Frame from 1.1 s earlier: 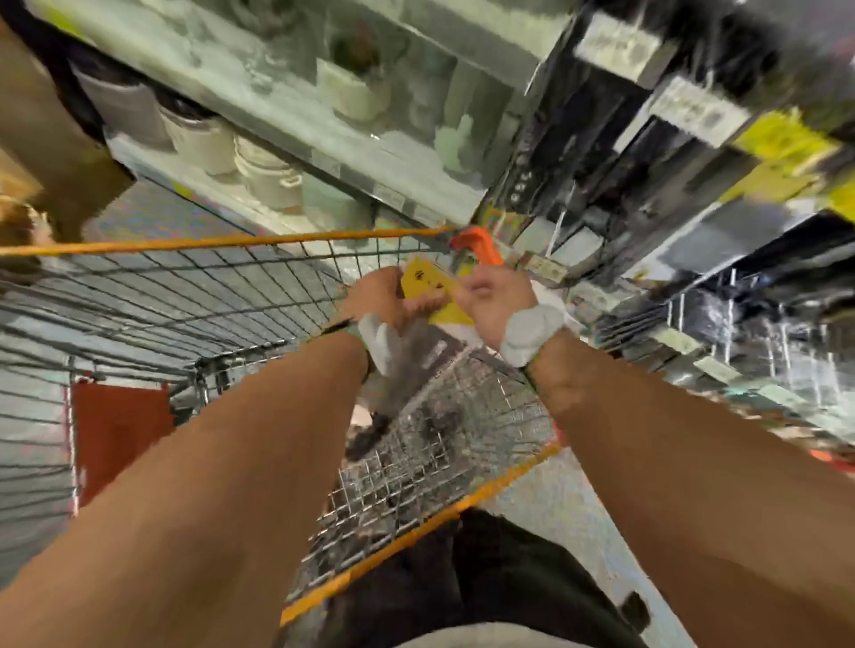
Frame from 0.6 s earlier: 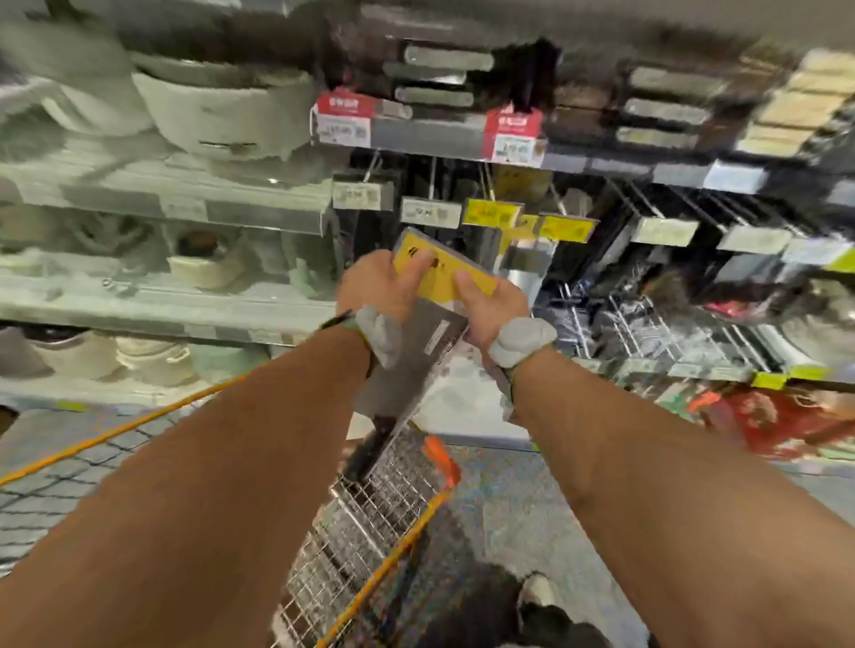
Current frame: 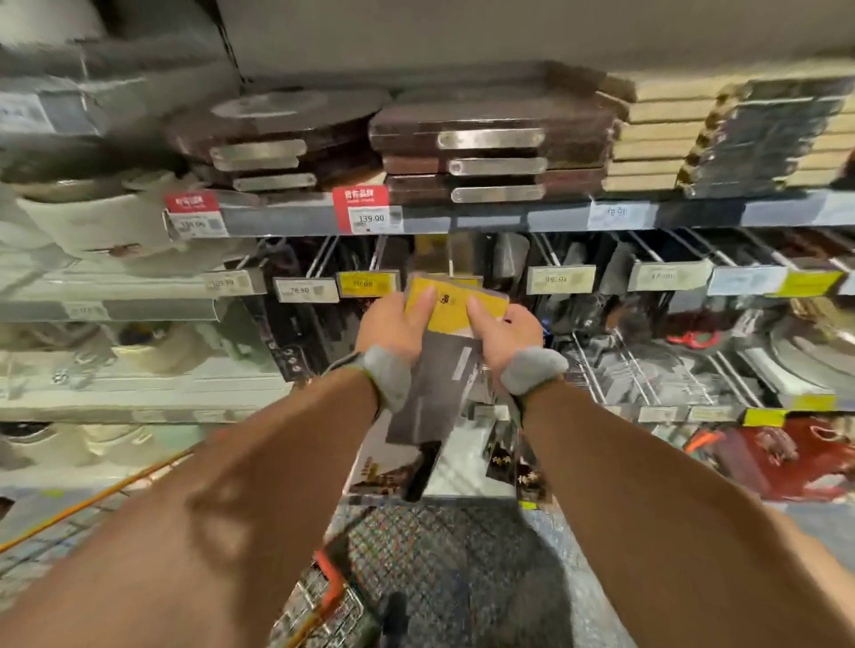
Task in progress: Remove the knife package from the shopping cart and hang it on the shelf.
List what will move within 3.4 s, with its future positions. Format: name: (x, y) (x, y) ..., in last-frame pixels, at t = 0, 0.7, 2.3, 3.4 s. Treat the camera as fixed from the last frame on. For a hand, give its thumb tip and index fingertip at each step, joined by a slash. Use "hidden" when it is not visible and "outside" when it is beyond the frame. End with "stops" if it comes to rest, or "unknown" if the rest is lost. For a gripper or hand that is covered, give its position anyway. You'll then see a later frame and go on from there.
packaged knife with yellow header card: (430, 385) (482, 385) (467, 347) (459, 326)
left hand: (429, 284)/(419, 321) (454, 340)/(440, 313) (451, 329)/(428, 266) (443, 333)/(426, 273)
right hand: (472, 299)/(477, 324) (483, 328)/(481, 345) (467, 306)/(467, 324) (481, 293)/(494, 297)

